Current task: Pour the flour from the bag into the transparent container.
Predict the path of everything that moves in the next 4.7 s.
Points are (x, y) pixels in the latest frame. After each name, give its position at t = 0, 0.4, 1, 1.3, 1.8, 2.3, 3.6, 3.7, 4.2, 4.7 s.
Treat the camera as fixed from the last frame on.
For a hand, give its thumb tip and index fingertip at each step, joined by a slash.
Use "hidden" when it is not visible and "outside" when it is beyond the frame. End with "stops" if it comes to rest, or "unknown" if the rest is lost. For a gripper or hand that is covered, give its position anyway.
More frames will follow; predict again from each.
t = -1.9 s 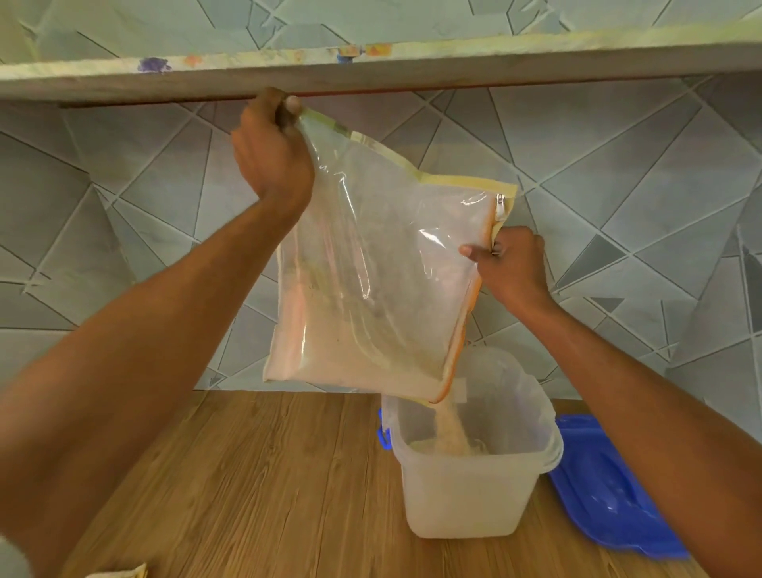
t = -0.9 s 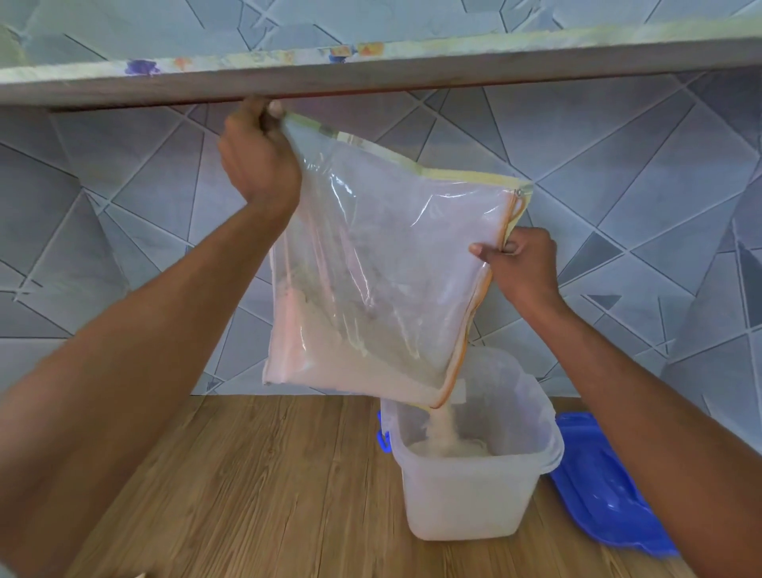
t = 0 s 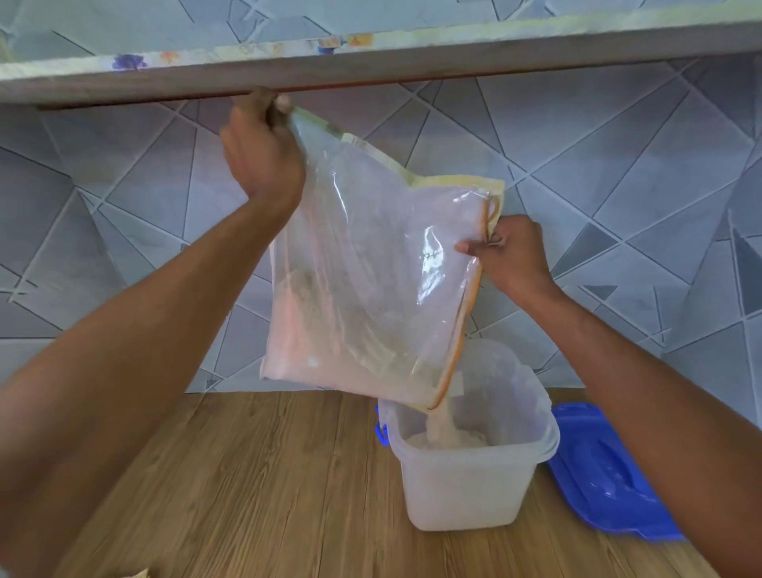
clear zippered flour bag with printed back: (374, 274) (374, 267) (379, 266) (382, 278) (376, 277) (366, 284) (413, 279) (419, 282) (443, 290) (457, 297)
left hand: (269, 102)/(287, 120) (267, 96)/(286, 119) (268, 98)/(284, 121) (279, 104)/(296, 120) (291, 103)/(304, 124) (245, 195)/(266, 206) (270, 356)/(273, 357) (273, 351)/(276, 352) (289, 344)/(294, 345) (294, 336)/(300, 328)
right hand: (455, 246)/(489, 259) (457, 245)/(488, 257) (465, 242)/(503, 255) (465, 221)/(508, 189) (321, 184)/(359, 154) (302, 155)/(318, 158) (393, 148)/(416, 169) (400, 151)/(418, 170) (449, 149)/(453, 164) (482, 153)/(493, 170)

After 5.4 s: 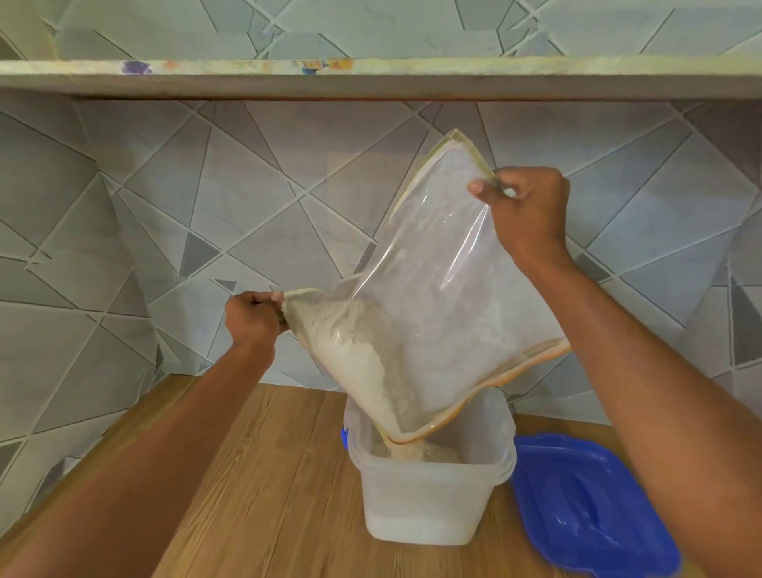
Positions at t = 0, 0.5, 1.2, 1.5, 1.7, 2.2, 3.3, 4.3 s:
clear zippered flour bag with printed back: (431, 300) (440, 311) (455, 325) (453, 324) (455, 319) (447, 321) (432, 301) (429, 297)
left hand: (266, 315)/(279, 301) (276, 298)/(285, 289) (297, 280)/(305, 277) (297, 272)/(303, 267) (294, 268)/(300, 263) (296, 263)/(300, 260) (298, 242)/(250, 220) (379, 292)/(351, 264)
right hand: (471, 178)/(487, 202) (506, 195)/(514, 215) (534, 225)/(557, 251) (532, 229)/(551, 252) (535, 222)/(560, 248) (524, 220)/(561, 246) (485, 206)/(506, 237) (457, 197)/(477, 230)

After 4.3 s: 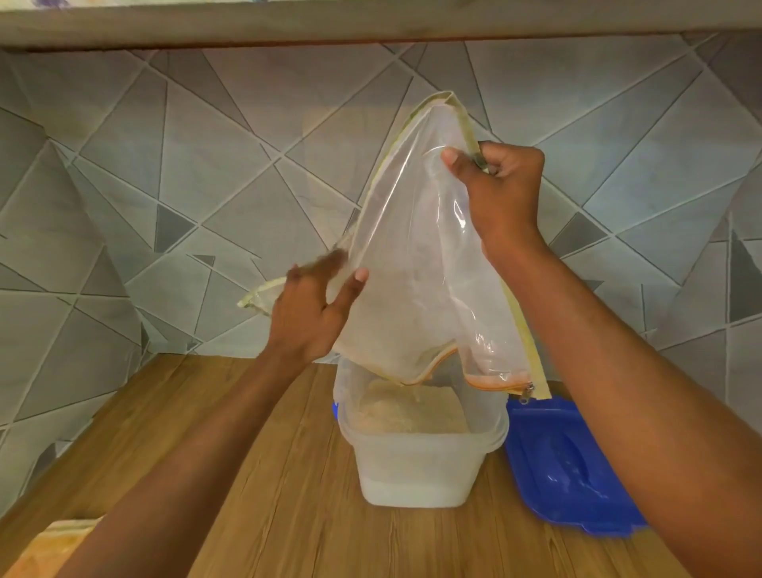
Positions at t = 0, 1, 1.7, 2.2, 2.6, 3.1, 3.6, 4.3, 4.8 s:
clear zippered flour bag with printed back: (414, 265) (418, 261) (418, 263) (418, 266) (417, 249) (393, 238) (359, 242) (269, 327) (226, 393)
left hand: (359, 262)/(329, 231) (346, 270)/(307, 229) (340, 268)/(314, 236) (347, 280)/(339, 257) (384, 250)/(347, 178) (353, 160)/(349, 184) (286, 172)/(286, 196) (156, 317)/(157, 341) (125, 428)/(115, 439)
right hand: (443, 150)/(466, 187) (450, 141)/(468, 175) (450, 146)/(469, 181) (445, 150)/(463, 182) (412, 135)/(440, 154) (470, 219)/(484, 205) (416, 324)/(413, 323) (361, 323)/(368, 317) (279, 347)/(286, 336)

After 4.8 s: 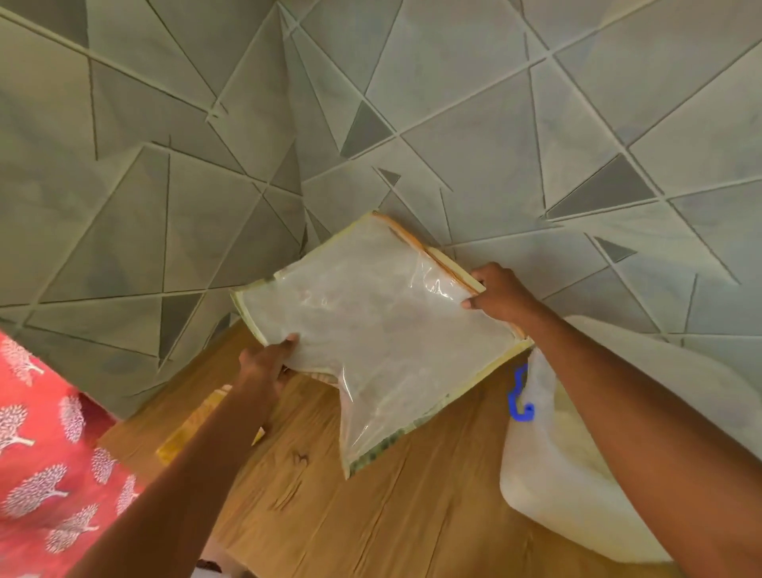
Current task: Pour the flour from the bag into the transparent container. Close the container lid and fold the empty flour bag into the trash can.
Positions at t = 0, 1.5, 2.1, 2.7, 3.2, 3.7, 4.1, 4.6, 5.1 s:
clear zippered flour bag with printed back: (379, 328) (366, 368) stops
transparent plastic container: (607, 459) (607, 459) (627, 450) (669, 476) (703, 549) stops
blue plastic lid: outside outside outside outside hidden outside outside (759, 465) (738, 456)
left hand: (300, 337)/(287, 341) (519, 359)/(528, 347) outside outside outside/(713, 287) (696, 356)/(614, 311) (634, 385)/(551, 363) (646, 406)/(560, 395) (639, 404)/(557, 368)
right hand: (458, 307)/(469, 297) (602, 355)/(615, 361) outside outside outside outside outside (749, 400)/outside outside/(729, 445)

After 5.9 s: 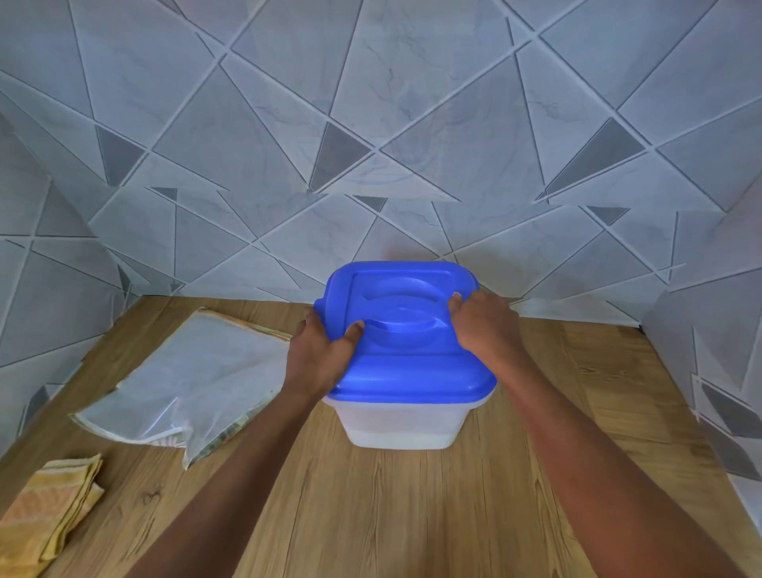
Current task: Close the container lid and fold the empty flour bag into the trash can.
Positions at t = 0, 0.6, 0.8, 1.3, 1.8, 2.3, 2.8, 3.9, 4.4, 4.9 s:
clear zippered flour bag with printed back: (196, 384) (196, 384) (196, 384) (196, 384) (196, 384) (196, 384) (196, 384) (214, 401) (208, 417) (236, 428)
transparent plastic container: (405, 412) (405, 412) (405, 412) (397, 414) (413, 364) (414, 353) (429, 343) stops
blue plastic lid: (407, 328) (403, 328) (403, 330) (406, 327) (419, 285) (418, 277) (409, 282) stops
left hand: (358, 317)/(323, 305) (362, 316)/(324, 329) (361, 319)/(321, 324) (371, 335)/(326, 311) (383, 280)/(344, 267) (348, 309)/(344, 306) (175, 399)/(185, 396) (145, 392)/(126, 373) (154, 374)/(128, 377) (261, 440)/(255, 447)
right hand: (460, 289)/(473, 309) (460, 293)/(487, 307) (461, 294)/(485, 310) (453, 306)/(471, 309) (467, 267)/(499, 264) (478, 335)/(471, 345) (259, 421)/(278, 439) (288, 403)/(299, 400) (292, 415)/(295, 410) (298, 422)/(291, 422)

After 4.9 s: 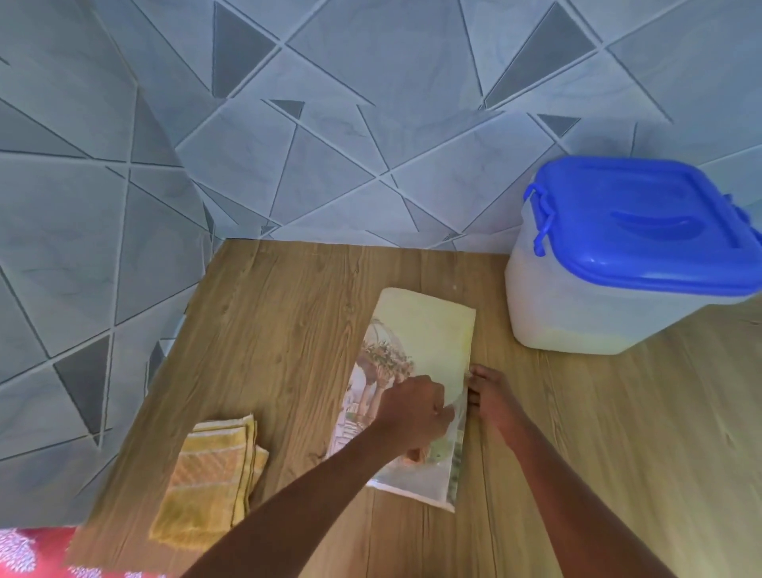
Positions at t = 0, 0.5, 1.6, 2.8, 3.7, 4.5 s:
clear zippered flour bag with printed back: (405, 387) (405, 395) (407, 351) (411, 373) (401, 549) outside
left hand: (451, 402)/(437, 409) (369, 375)/(362, 365) (333, 380)/(345, 367) (364, 475)/(354, 424) outside outside
right hand: (464, 380)/(453, 380) (444, 392)/(453, 370) (474, 394)/(460, 382) (451, 394)/(453, 379) (458, 537)/(434, 503) outside

